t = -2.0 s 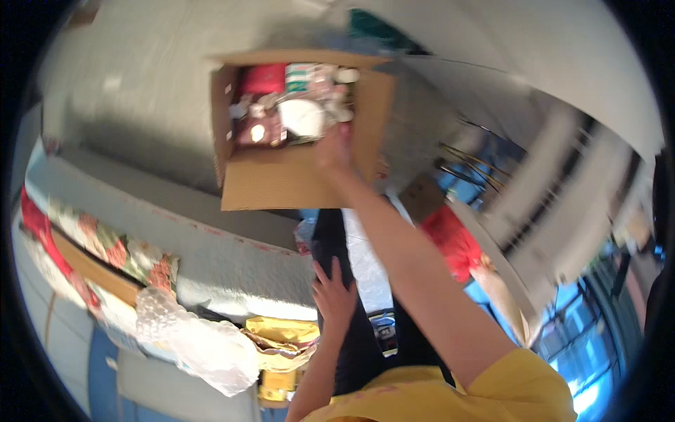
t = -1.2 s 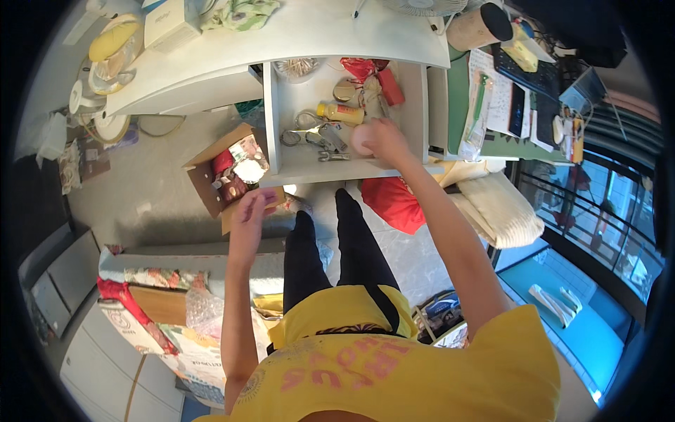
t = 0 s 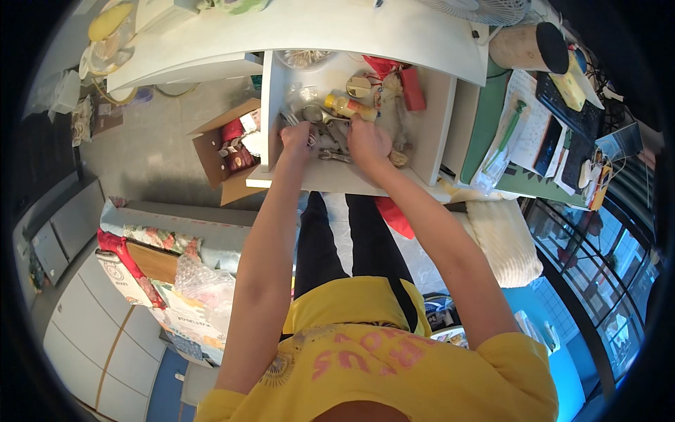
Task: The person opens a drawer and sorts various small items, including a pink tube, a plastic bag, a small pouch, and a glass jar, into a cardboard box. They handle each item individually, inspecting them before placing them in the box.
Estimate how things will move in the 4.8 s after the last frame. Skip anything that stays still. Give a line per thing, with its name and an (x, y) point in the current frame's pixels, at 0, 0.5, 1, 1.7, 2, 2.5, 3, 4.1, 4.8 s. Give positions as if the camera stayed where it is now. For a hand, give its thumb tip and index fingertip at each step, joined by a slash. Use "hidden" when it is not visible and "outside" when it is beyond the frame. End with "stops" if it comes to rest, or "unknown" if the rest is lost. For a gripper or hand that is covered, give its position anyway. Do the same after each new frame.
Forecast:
large metal clips: (299, 121) (291, 125) (232, 153) (242, 173) (249, 196) (267, 180) (238, 230) (231, 197) (226, 233)
small clear plastic bag: (334, 132) (334, 132) (318, 126) (331, 121) (332, 132) (312, 156) (288, 171) (290, 167) (280, 197)
left hand: (310, 125)/(302, 129) (304, 122)/(305, 126) (258, 156)/(248, 146) (265, 178)/(259, 161) (261, 191)/(264, 159) (282, 173)/(279, 157) (258, 218)/(261, 185) (243, 186)/(242, 172) (225, 215)/(239, 189)
right hand: (359, 134)/(357, 127) (341, 131)/(342, 128) (313, 118)/(323, 121) (339, 122)/(328, 113) (342, 128)/(326, 115) (323, 152)/(309, 150) (319, 184)/(320, 152) (329, 186)/(320, 175) (321, 186)/(300, 183)

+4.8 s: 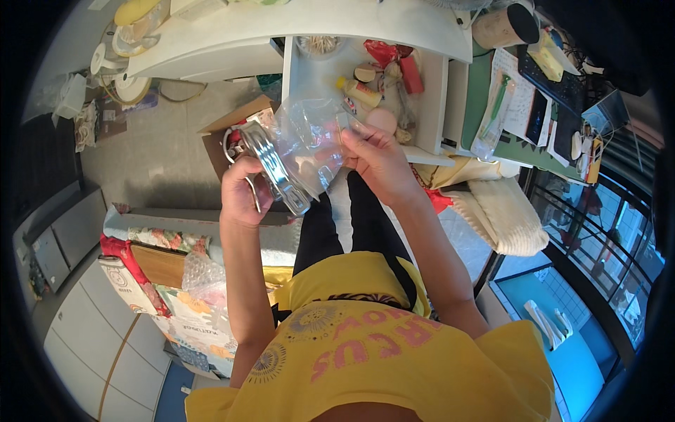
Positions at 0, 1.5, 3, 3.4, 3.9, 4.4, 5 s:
large metal clips: (264, 164) (276, 122) (315, 86) (311, 84) (313, 79) (319, 75) (319, 75)
small clear plastic bag: (312, 139) (350, 115) (398, 135) (334, 103) (317, 108) (340, 102) (340, 102)
yellow bottle: (361, 92) (361, 92) (361, 92) (361, 92) (361, 92) (352, 86) (336, 111)
left hand: (256, 163)/(270, 140) (275, 116)/(289, 109) (318, 89)/(302, 86) (324, 88)/(297, 82) (309, 79)/(299, 72) (322, 91)/(319, 82) (338, 90)/(345, 101)
right hand: (347, 129)/(327, 131) (373, 119)/(371, 116) (392, 127)/(393, 128) (331, 110)/(333, 114) (317, 96)/(330, 90) (370, 97)/(373, 87) (405, 79)/(412, 81)

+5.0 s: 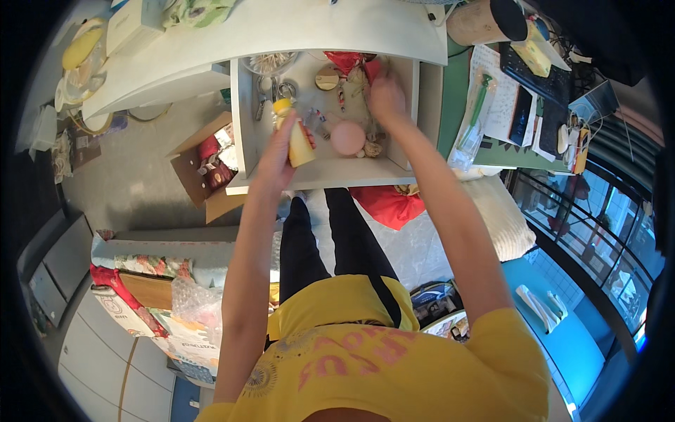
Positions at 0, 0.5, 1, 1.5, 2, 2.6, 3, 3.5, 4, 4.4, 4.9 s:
yellow bottle: (294, 134) (292, 161) (221, 199) (220, 202) (214, 229) (218, 225) (214, 235) (215, 243) (216, 252) stops
small red carton: (376, 72) (317, 144) (244, 182) (238, 184) (231, 211) (235, 208) (230, 218) (231, 226) (229, 235) stops
glass jar with gold lid: (327, 79) (327, 79) (325, 80) (403, 95) (376, 67) stops
red pouch with plastic-wrapped trinkets: (345, 62) (345, 62) (345, 62) (345, 62) (345, 62) (345, 62) (345, 62) (345, 62) (345, 57) (329, 59) (344, 60)
left hand: (292, 113)/(302, 122) (264, 136)/(295, 146) (193, 186)/(245, 145) (188, 190)/(233, 151) (185, 218)/(228, 177) (185, 217)/(231, 172) (186, 225)/(226, 185) (189, 236)/(223, 191) (188, 244)/(218, 209) (185, 247)/(212, 205) (188, 251)/(220, 207)
right hand: (371, 85)/(379, 85) (318, 157)/(326, 152) (328, 90)/(328, 68) (389, 107)/(403, 92) (377, 79)/(381, 64) (369, 116)/(379, 106) (375, 128)/(383, 111) (378, 127)/(390, 109) (356, 75)/(354, 60) (343, 73)/(343, 45) (346, 55)/(356, 36)

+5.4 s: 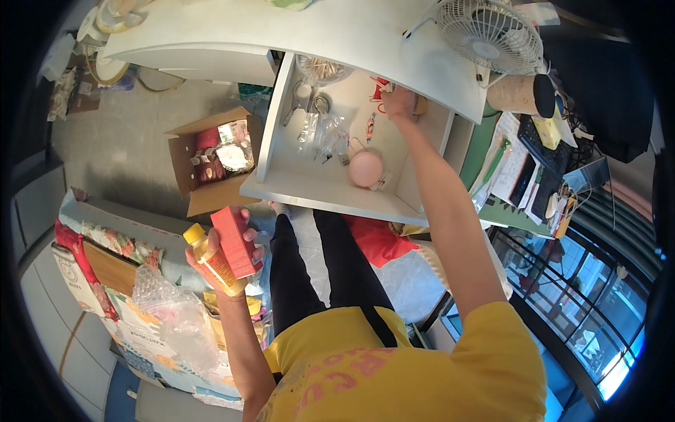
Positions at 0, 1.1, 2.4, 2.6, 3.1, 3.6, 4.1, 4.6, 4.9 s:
yellow bottle: (214, 261) (130, 249) (163, 187) (165, 188) (166, 188) (167, 185) (198, 176) (205, 180) (204, 174)
small red carton: (234, 243) (149, 240) (180, 190) (182, 191) (182, 191) (183, 186) (209, 175) (200, 166) (197, 163)
red pouch with plastic-wrapped trinkets: (383, 92) (197, 188) (206, 137) (202, 139) (199, 140) stops
left hand: (185, 249)/(224, 209) (140, 250)/(154, 247) (172, 206)/(188, 202) (174, 208)/(189, 205) (175, 208)/(190, 205) (176, 203)/(190, 197) (200, 175)/(212, 173) (206, 178)/(212, 180) (208, 180)/(208, 180)
right hand: (383, 90)/(400, 75) (215, 196)/(221, 187) (211, 144)/(217, 136) (218, 149)/(215, 137) (213, 151)/(207, 144) (210, 138)/(208, 136) (214, 174)/(217, 179) (215, 170)/(208, 163) (218, 170)/(212, 167)

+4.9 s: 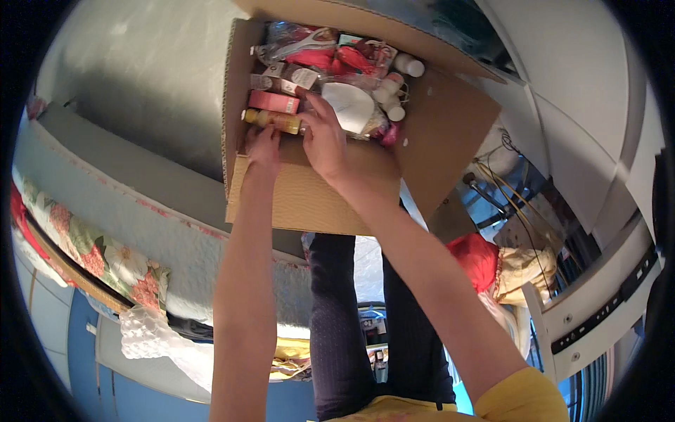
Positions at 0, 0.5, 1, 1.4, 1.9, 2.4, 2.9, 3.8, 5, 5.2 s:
open cardboard box: (337, 105) (337, 105) (333, 114) (336, 108) (336, 90) (308, 71) outside (224, 39) stops
yellow bottle: (272, 120) (167, 45) stops
left hand: (267, 122)/(262, 119) (247, 195)/(215, 186) (236, 147)/(234, 145) (234, 163)/(229, 155) (207, 136)/(215, 146) (146, 81)/(152, 90) (104, 31)/(105, 43) (268, 258)/(238, 230) (394, 106)/(361, 86) (388, 10)/(352, 7)
right hand: (313, 127)/(303, 115) (448, 178)/(487, 167) (387, 167)/(401, 163) (419, 137)/(430, 138) (434, 148)/(433, 156) (407, 140)/(406, 146) (320, 40)/(317, 46) (472, 41)/(451, 55) (503, 68)/(482, 50) (502, 69)/(479, 55)

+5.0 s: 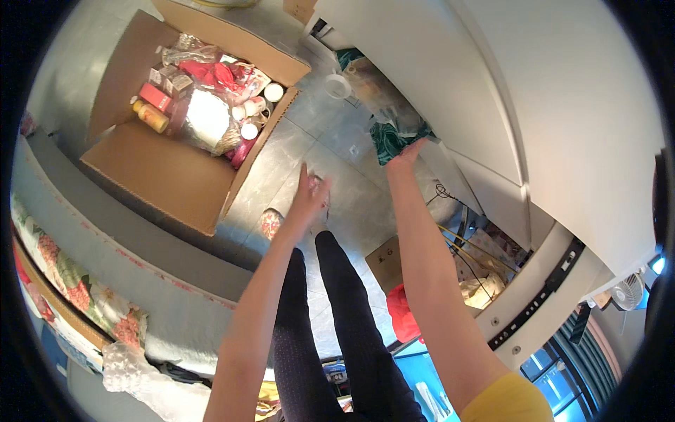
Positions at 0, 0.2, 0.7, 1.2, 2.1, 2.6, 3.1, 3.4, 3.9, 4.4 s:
green patterned plastic package: (382, 105) (385, 108) (382, 112) (369, 167) (277, 222) (293, 204) (304, 197) (306, 200) (313, 195) (317, 192)
white sheet: hidden hidden hidden (370, 82) (370, 82) (318, 125) (337, 109) (337, 113) (388, 81) (360, 72)
left hand: (326, 179)/(302, 162) (324, 94)/(297, 90) (336, 82)/(327, 78) (339, 142)/(350, 143) (287, 272)/(278, 243) (292, 261)/(289, 229) (303, 257)/(301, 224) (307, 257)/(306, 225) (311, 254)/(317, 223) (315, 249)/(320, 218)
right hand: (423, 130)/(406, 117) (423, 130)/(404, 121) (420, 134)/(404, 125) (400, 196)/(383, 186) (330, 185)/(339, 193) (332, 141)/(333, 138) (355, 121)/(353, 120) (359, 124)/(363, 118) (421, 75)/(429, 69) (353, 92)/(371, 70)

